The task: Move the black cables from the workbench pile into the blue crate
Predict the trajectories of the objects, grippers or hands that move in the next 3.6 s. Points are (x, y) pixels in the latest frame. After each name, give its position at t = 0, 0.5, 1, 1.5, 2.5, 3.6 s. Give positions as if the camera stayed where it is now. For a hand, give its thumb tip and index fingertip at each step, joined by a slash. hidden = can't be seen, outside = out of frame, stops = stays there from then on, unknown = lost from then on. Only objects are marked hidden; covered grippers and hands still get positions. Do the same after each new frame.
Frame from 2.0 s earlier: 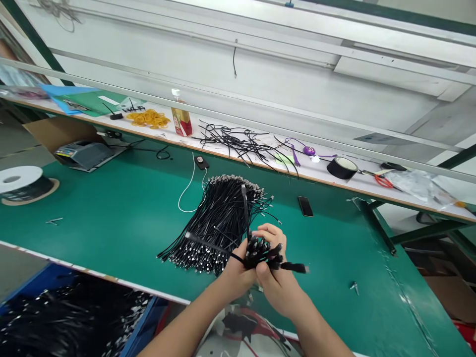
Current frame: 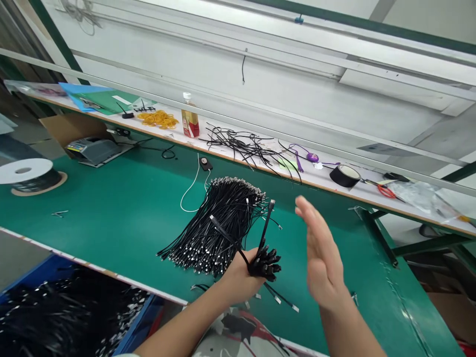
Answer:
small bundle of black cables: (263, 263) (259, 265) (251, 271) (226, 263) hidden (209, 259)
left hand: (273, 274)/(269, 273) (268, 275)/(261, 270) (260, 268)/(269, 247) (235, 257)/(248, 249) unknown
right hand: (302, 261)/(295, 213) (283, 229)/(274, 215) (289, 230)/(292, 222) (288, 227)/(292, 218) (227, 277)/(204, 254) (228, 332)/(219, 255)

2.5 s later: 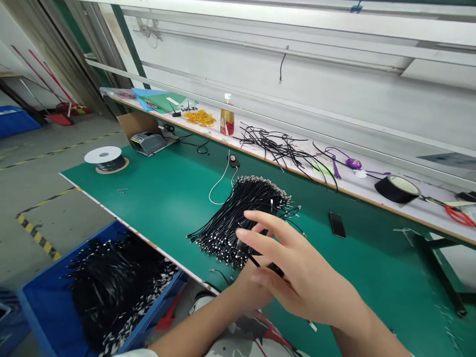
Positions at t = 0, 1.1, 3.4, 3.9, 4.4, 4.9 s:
small bundle of black cables: hidden (240, 247) (139, 283) (139, 283) hidden hidden
single black cable: (309, 289) (309, 289) (309, 289) (309, 289) (309, 289) (271, 219)
right hand: (260, 265)/(241, 239) (255, 316)/(248, 245) unknown

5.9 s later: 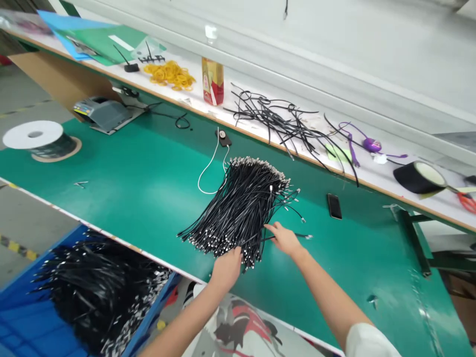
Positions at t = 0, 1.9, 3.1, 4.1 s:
large pile of black cables: (238, 208) (239, 213) (220, 238) (218, 253)
left hand: (239, 256)/(240, 255) (224, 210)/(213, 210) (199, 225)/(195, 214) (185, 258)/(193, 251)
right hand: (276, 238)/(267, 228) (255, 212)/(254, 222) (186, 267)/(176, 280) (191, 228)/(197, 239)

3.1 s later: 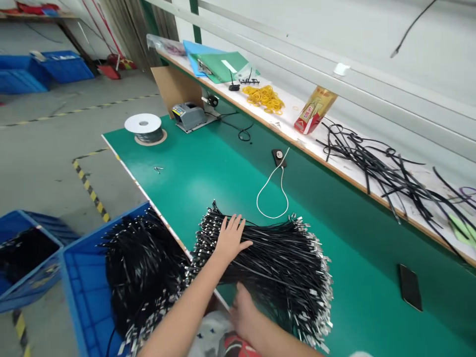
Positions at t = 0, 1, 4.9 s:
large pile of black cables: (264, 266) (242, 295) (99, 275)
left hand: (248, 244)/(244, 228) (226, 273)/(232, 268) (131, 250)/(118, 254)
right hand: (224, 284)/(211, 292) (237, 242)/(237, 254) unknown

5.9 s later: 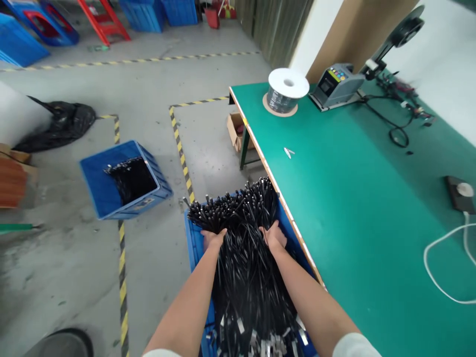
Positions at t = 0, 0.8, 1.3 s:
large pile of black cables: (245, 268) (263, 290) (263, 290)
left hand: (223, 229)/(207, 226) (245, 262)/(233, 247) (248, 342)/(250, 304)
right hand: (262, 226)/(272, 225) (260, 266)/(262, 244) outside

